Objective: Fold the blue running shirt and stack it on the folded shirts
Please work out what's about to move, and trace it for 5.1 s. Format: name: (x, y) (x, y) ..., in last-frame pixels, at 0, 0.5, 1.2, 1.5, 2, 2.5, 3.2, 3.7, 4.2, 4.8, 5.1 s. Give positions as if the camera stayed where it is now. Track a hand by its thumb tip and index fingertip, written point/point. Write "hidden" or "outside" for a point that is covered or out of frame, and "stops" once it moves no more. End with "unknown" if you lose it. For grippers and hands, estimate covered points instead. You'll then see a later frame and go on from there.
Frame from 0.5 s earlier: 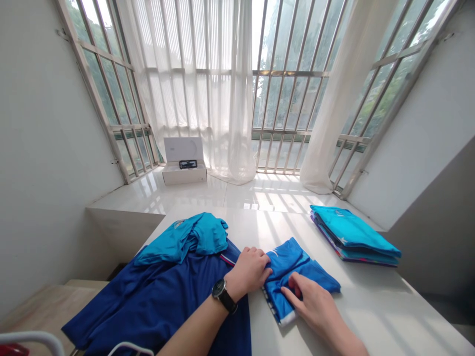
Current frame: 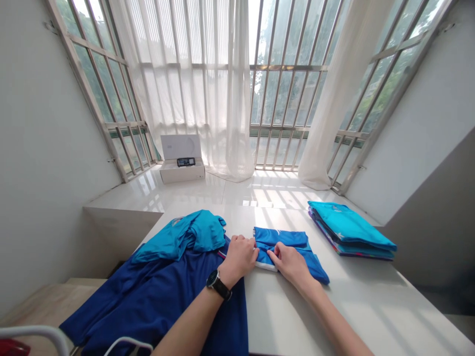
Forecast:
blue running shirt: (286, 252) (283, 246) (281, 244) (280, 243) (281, 246) stops
left hand: (259, 249)/(256, 249) (262, 241)/(252, 241) (260, 240)/(258, 239) (260, 237)/(261, 237) (254, 237)/(256, 236) (255, 234)/(252, 240) (252, 240)/(252, 240) stops
right hand: (271, 251)/(277, 258) (270, 244)/(274, 252) (272, 247)/(272, 242) (271, 248)/(273, 244) (289, 244)/(295, 253) (289, 244)/(296, 254) stops

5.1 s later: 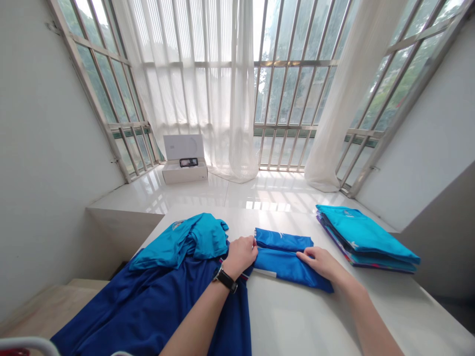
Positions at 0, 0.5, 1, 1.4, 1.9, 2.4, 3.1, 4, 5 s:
left hand: (254, 246)/(254, 246) (254, 246)/(254, 247) (254, 246)/(254, 247) (254, 246)/(254, 247) (254, 246)/(254, 247) (255, 246)/(254, 247) (252, 246)/(251, 246) (266, 250)/(266, 251) (264, 265)/(264, 260)
right hand: (296, 251)/(308, 264) (296, 251)/(308, 264) (296, 251)/(308, 264) (296, 251)/(307, 264) (296, 252)/(308, 264) (297, 251)/(308, 265) (302, 253)/(316, 267) (301, 254)/(313, 266) (304, 257)/(321, 267)

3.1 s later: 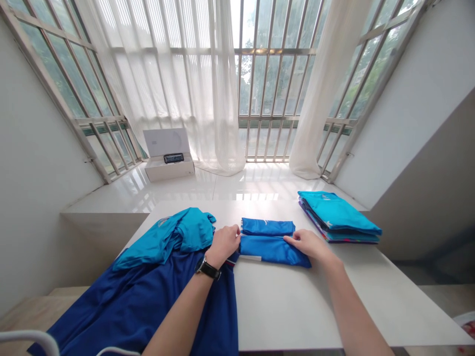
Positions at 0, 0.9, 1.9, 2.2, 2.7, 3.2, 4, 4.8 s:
left hand: (239, 235)/(238, 235) (252, 237)/(252, 238) (250, 251)/(251, 246) (250, 251)/(251, 247) unknown
right hand: (285, 237)/(297, 248) (284, 238)/(294, 248) (286, 241)/(302, 247) (289, 240)/(301, 242) (275, 239)/(287, 246) (277, 250)/(286, 250) (289, 244)/(282, 240) (263, 245)/(272, 244)

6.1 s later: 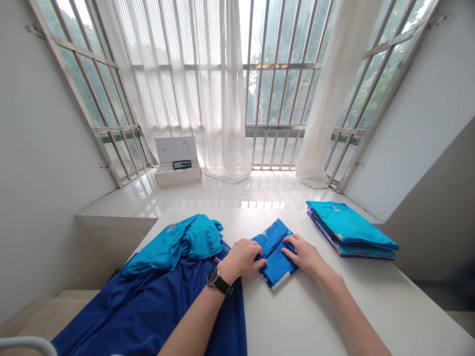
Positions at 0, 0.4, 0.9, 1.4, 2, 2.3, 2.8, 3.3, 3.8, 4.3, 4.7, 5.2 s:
left hand: (266, 262)/(262, 259) (269, 258)/(260, 256) (274, 264)/(264, 253) (275, 265)/(264, 254) (267, 256)/(263, 253) (265, 255)/(263, 254) (260, 251)/(261, 253) (262, 253)/(258, 254) (259, 249)/(255, 248) (257, 247)/(254, 246) (257, 246)/(254, 245) (255, 243)/(253, 243)
right hand: (284, 248)/(283, 245) (283, 249)/(288, 255) (288, 238)/(294, 245) (289, 239)/(296, 250) (292, 243)/(298, 247) (283, 243)/(283, 246) (273, 252)/(274, 253) (277, 250)/(277, 255) (280, 248)/(280, 252) stops

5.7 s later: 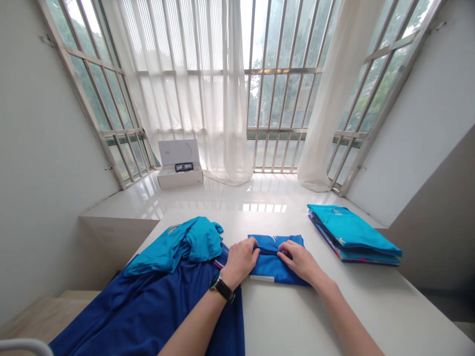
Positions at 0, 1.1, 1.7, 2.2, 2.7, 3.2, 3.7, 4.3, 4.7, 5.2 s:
left hand: (257, 250)/(257, 247) (258, 257)/(260, 257) (256, 253)/(258, 256) (267, 260)/(264, 261) (259, 255)/(256, 255) (268, 260)/(266, 261) (263, 255)/(258, 256) (264, 258)/(260, 258) (258, 255)/(259, 253) (257, 253)/(258, 258)

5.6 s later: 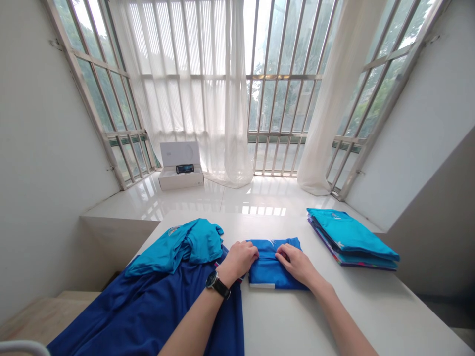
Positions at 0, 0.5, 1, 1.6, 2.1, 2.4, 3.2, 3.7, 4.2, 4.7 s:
left hand: (257, 254)/(257, 260) (257, 255)/(257, 259) (256, 254)/(257, 259) (251, 252)/(253, 257) (253, 261)/(253, 259) (250, 257)/(253, 260) (250, 258)/(253, 259) (249, 257)/(255, 259) (266, 259)/(268, 252) (278, 277)/(273, 255)
right hand: (278, 253)/(278, 258) (278, 253)/(278, 258) (277, 253)/(278, 258) (277, 253)/(278, 258) (277, 253)/(278, 258) (277, 253)/(278, 258) (277, 253)/(278, 258) (278, 253)/(278, 258) (277, 253)/(278, 259) (273, 252)/(271, 245)

